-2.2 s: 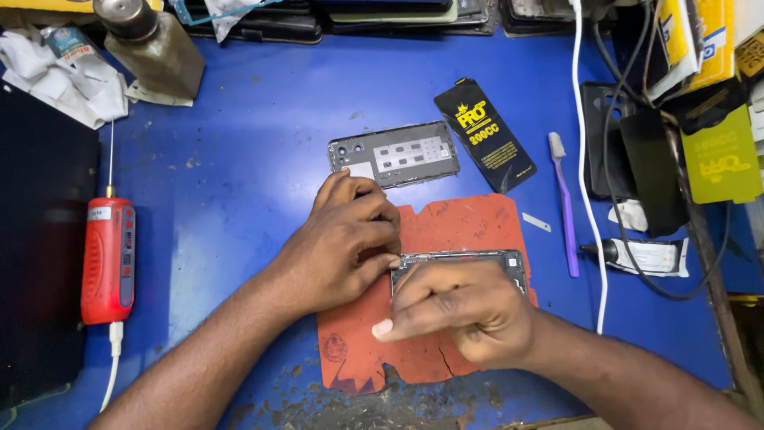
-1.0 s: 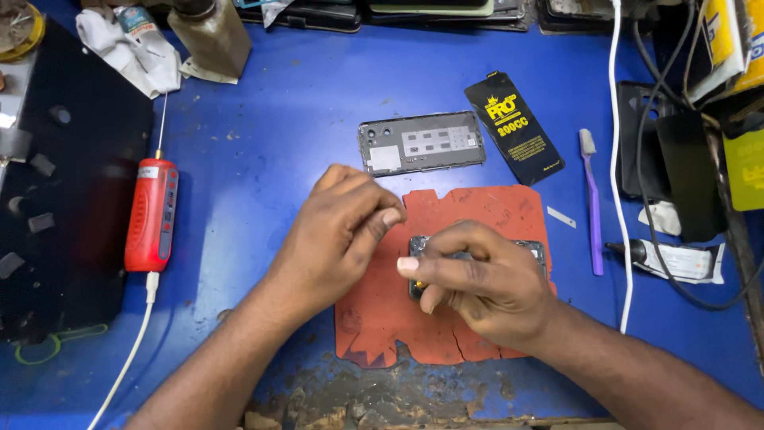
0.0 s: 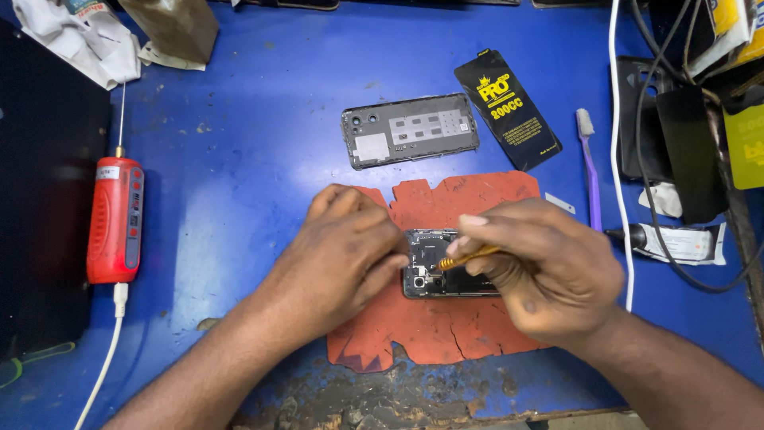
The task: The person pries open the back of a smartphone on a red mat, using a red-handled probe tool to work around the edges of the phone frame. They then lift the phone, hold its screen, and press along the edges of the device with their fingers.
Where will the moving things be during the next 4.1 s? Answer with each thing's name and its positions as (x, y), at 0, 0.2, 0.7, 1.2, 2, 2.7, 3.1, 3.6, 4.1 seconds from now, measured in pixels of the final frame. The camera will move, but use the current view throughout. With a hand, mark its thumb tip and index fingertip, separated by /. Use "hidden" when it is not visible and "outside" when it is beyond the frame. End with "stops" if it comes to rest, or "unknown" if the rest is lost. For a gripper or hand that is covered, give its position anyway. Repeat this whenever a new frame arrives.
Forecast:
opened black smartphone: (463, 264) (463, 264) (463, 264) (484, 216) (477, 234) (470, 253) (469, 256) (479, 256) (480, 253)
gold precision screwdriver: (468, 256) (439, 278) hidden hidden (428, 256) (443, 266) (451, 272) (436, 287) hidden
left hand: (403, 265)/(396, 254) (389, 243)/(379, 236) (377, 208)/(348, 218) (398, 234)/(391, 229) (390, 251)/(396, 241) (407, 278)/(401, 262) (409, 282)/(407, 266) (402, 273)/(396, 262) (398, 285)/(394, 276)
right hand: (469, 256)/(465, 224) (450, 274)/(432, 248) (423, 280)/(402, 273) (448, 261)/(417, 259) (440, 266)/(415, 248) (465, 266)/(450, 242) (460, 270)/(457, 240) (435, 316)/(424, 303) (446, 298)/(413, 292)

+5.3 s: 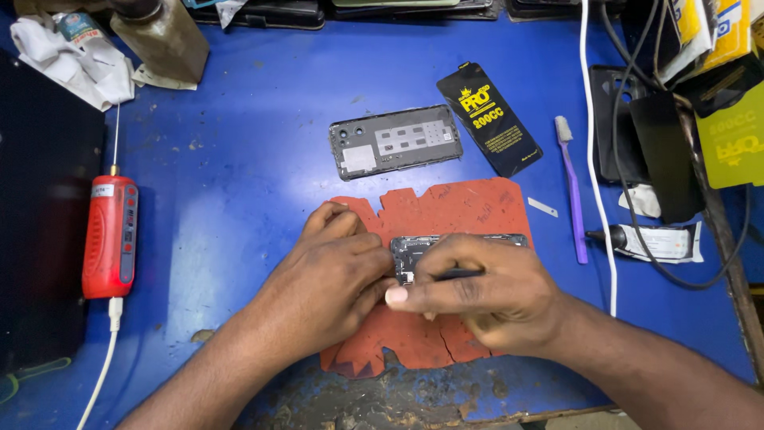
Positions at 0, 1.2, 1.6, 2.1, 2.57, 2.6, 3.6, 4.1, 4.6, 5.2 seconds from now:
left hand: (383, 288)/(384, 280) (394, 305)/(393, 287) (392, 306)/(390, 288) (392, 305)/(391, 287) (390, 303)/(387, 289) (390, 303)/(387, 289) (383, 288)/(381, 281) (380, 284)/(389, 274) (383, 285)/(397, 273) (396, 288)/(398, 276)
right hand: (451, 293)/(397, 295) (439, 293)/(415, 266) (439, 291)/(415, 268) (446, 290)/(422, 269) (450, 309)/(420, 305) (446, 318)/(420, 314) (441, 330)/(421, 319) (449, 307)/(420, 309) (445, 317)/(423, 311) (454, 295)/(424, 288)

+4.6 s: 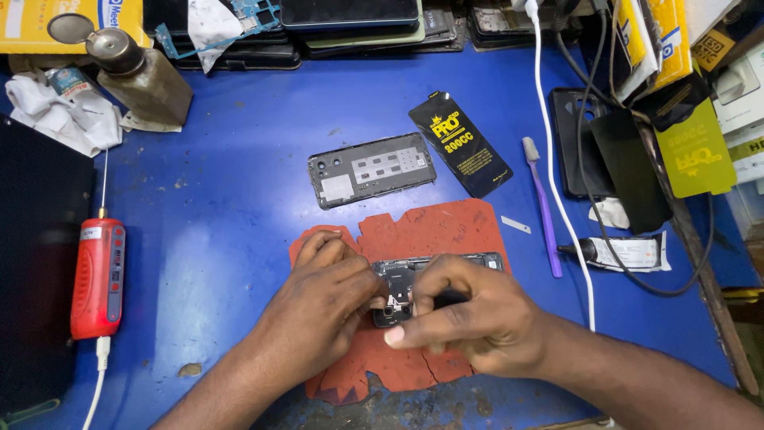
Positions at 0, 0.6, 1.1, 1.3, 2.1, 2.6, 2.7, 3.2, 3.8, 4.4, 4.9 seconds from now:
gold precision screwdriver: hidden hidden (410, 310) (415, 310) (400, 312) (404, 312) (412, 307) (433, 288) (388, 290) (384, 294) (380, 302)
left hand: (364, 310)/(376, 298) (376, 313)/(378, 300) (388, 322)/(383, 305) (399, 325)/(397, 307) (371, 279)/(363, 274) (376, 283)/(364, 281) (380, 293)/(371, 284) (390, 309)/(387, 297) (356, 264)/(345, 266) (356, 274)/(348, 271) (356, 281)/(351, 277)
right hand: (423, 339)/(395, 337) (433, 316)/(397, 313) (456, 307)/(418, 298) (450, 309)/(427, 295) (424, 313)/(397, 295) (427, 311)/(407, 291) (438, 303)/(424, 283) (448, 288)/(452, 261) (415, 289)/(393, 265) (409, 292)/(381, 275) (393, 302)/(363, 286)

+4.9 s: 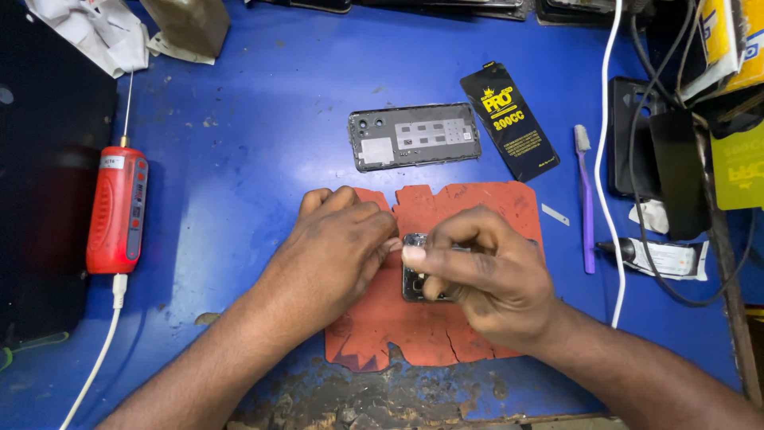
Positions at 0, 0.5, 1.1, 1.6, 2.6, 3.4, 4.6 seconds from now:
gold precision screwdriver: (421, 275) (423, 268) (514, 225) (561, 200) (502, 231) (553, 189) (543, 222)
red-handled electric probe tool: (117, 210) (117, 210) (117, 210) (117, 210) (117, 210) (117, 210) (124, 186)
left hand: (391, 250)/(385, 246) (393, 254)/(385, 251) (392, 227)/(383, 227) (407, 137)/(396, 140) (394, 290)/(393, 264) (405, 277)/(392, 271) (130, 193)/(98, 188)
right hand: (430, 276)/(412, 256) (450, 272)/(427, 249) (511, 221)/(519, 193) (550, 190)/(563, 166) (496, 241)/(482, 212) (531, 198)/(528, 165) (464, 303)/(443, 222)

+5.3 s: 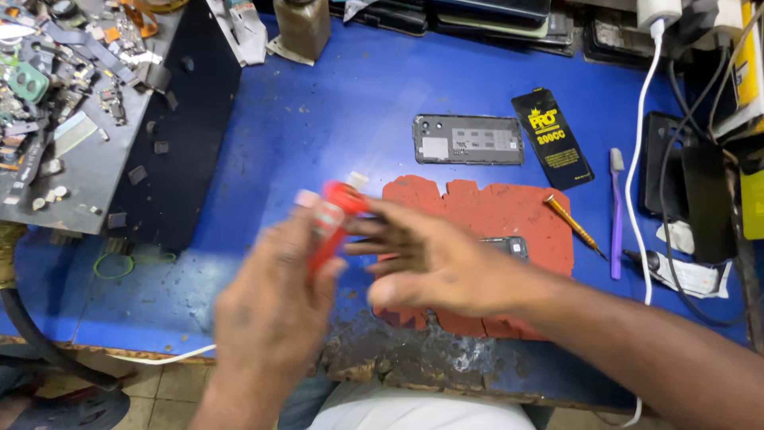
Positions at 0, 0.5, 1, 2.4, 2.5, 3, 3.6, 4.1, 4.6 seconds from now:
opened black smartphone: (499, 251) (499, 251) (469, 261) (467, 264) (467, 263) (466, 263) (465, 263) (469, 263) (472, 261)
red-handled electric probe tool: (331, 225) (583, 142) (529, 341) (485, 398) (482, 397) (471, 391) (474, 406) (492, 420) (509, 416)
white charging cable: (167, 358) (210, 350) hidden hidden hidden hidden hidden hidden hidden
left hand: (339, 257)/(303, 197) (247, 338)/(221, 301) (418, 313)/(416, 230) (423, 375)/(443, 322) (424, 371)/(443, 321) (419, 370)/(441, 320) (419, 369)/(442, 321) (419, 339)/(415, 265) (430, 319)/(419, 265)
right hand: (384, 294)/(357, 204) (606, 161)/(560, 128) (509, 356)/(521, 307) (468, 403)/(496, 359) (465, 402)/(494, 356) (451, 398)/(487, 347) (460, 409)/(492, 358) (479, 417)/(506, 377) (491, 416)/(519, 370)

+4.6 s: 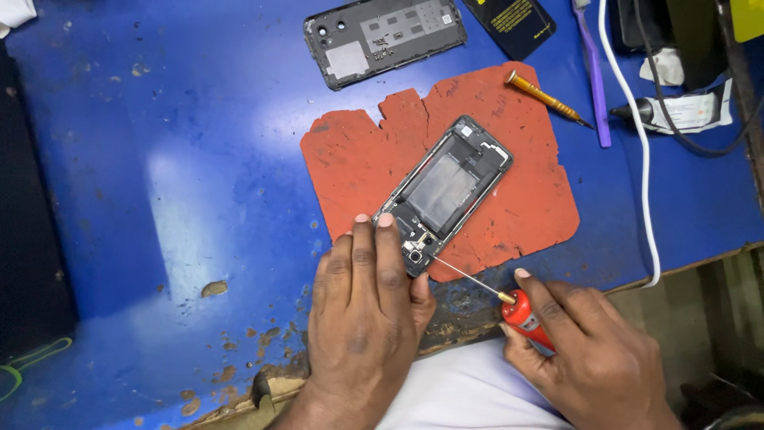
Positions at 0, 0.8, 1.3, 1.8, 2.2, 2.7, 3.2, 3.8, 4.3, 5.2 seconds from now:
red-handled electric probe tool: (528, 322) (516, 319) (512, 323) (516, 321) (517, 322) (517, 320) (515, 321) (515, 321) (488, 314) (483, 314)
left hand: (416, 269)/(380, 218) (422, 272)/(374, 223) (422, 276)/(382, 226) (422, 277)/(383, 225) (422, 277)/(383, 225) (422, 278)/(384, 227) (421, 278)/(384, 227) (422, 280)/(382, 225) (422, 285)/(373, 228) (411, 288)/(363, 210)
right hand: (510, 330)/(526, 276) (505, 327)/(514, 277) (501, 332)/(510, 280) (507, 333)/(516, 279) (510, 332)/(517, 280) (510, 330)/(517, 280) (506, 330)/(510, 276) (506, 332)/(511, 279) (475, 326)/(491, 276) (471, 324)/(482, 273)

